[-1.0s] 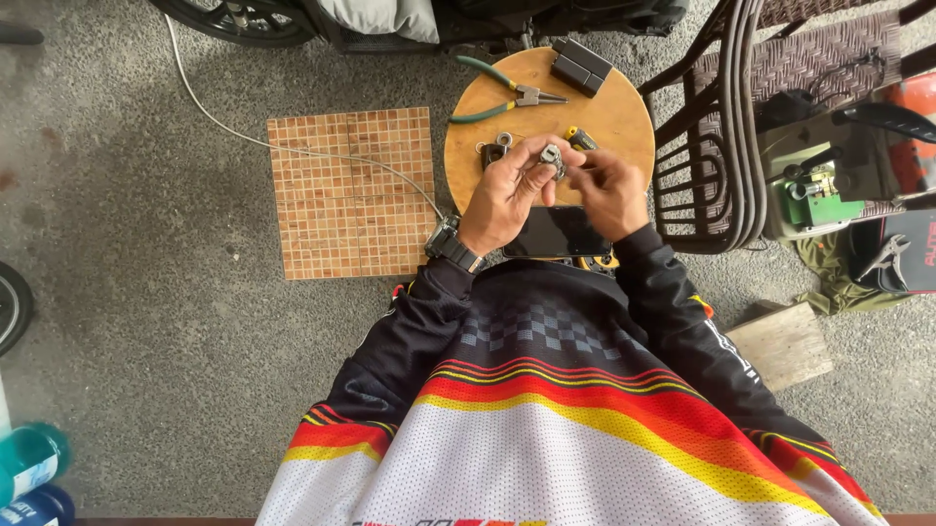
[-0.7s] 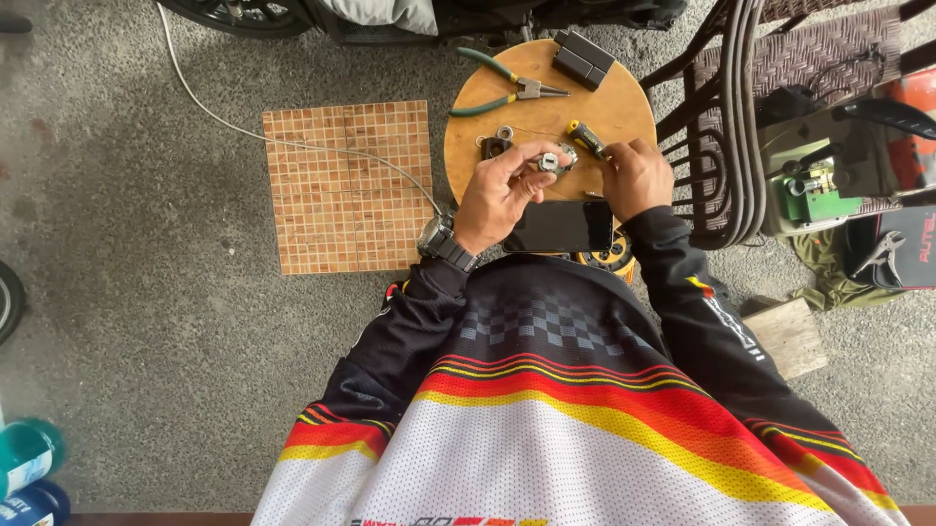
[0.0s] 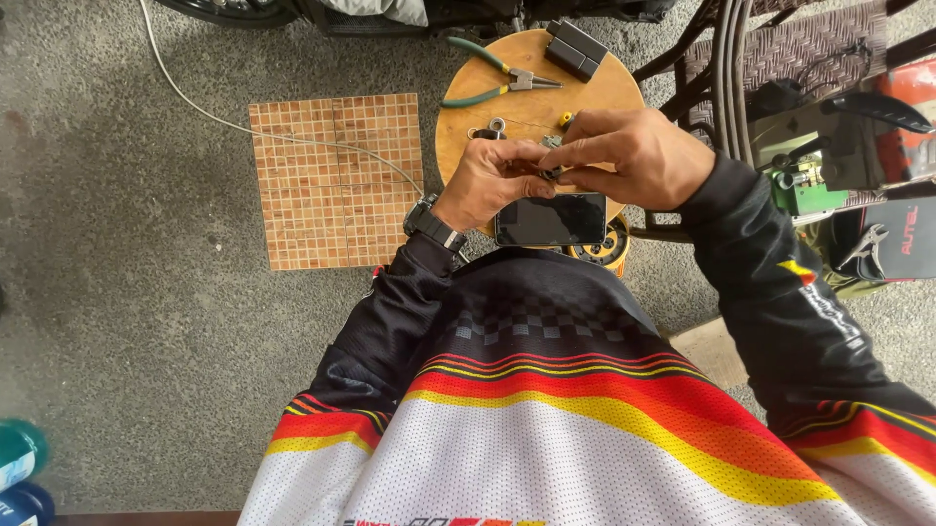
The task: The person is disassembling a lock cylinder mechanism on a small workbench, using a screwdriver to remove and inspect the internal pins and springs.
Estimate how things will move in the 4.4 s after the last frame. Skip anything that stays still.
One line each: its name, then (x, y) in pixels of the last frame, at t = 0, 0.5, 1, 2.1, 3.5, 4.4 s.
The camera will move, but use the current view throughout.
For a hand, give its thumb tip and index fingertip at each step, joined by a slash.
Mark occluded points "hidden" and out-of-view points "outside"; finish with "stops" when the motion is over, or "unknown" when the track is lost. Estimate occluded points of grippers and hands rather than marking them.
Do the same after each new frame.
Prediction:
silver lock cylinder: (550, 171) (548, 160) (511, 170) hidden (495, 149) (501, 151)
small metal lock piece: hidden (569, 156) hidden (539, 122) stops
left hand: (560, 195)/(565, 161) (532, 168)/(548, 146) (494, 174)/(511, 159) (535, 178)/(537, 167) (482, 152)/(499, 131) (487, 166)/(498, 149)
right hand: (561, 173)/(547, 159) (574, 151)/(566, 136) (553, 124)/(552, 113) (554, 129)/(523, 126) (536, 155)/(522, 147) (559, 261)/(564, 194)

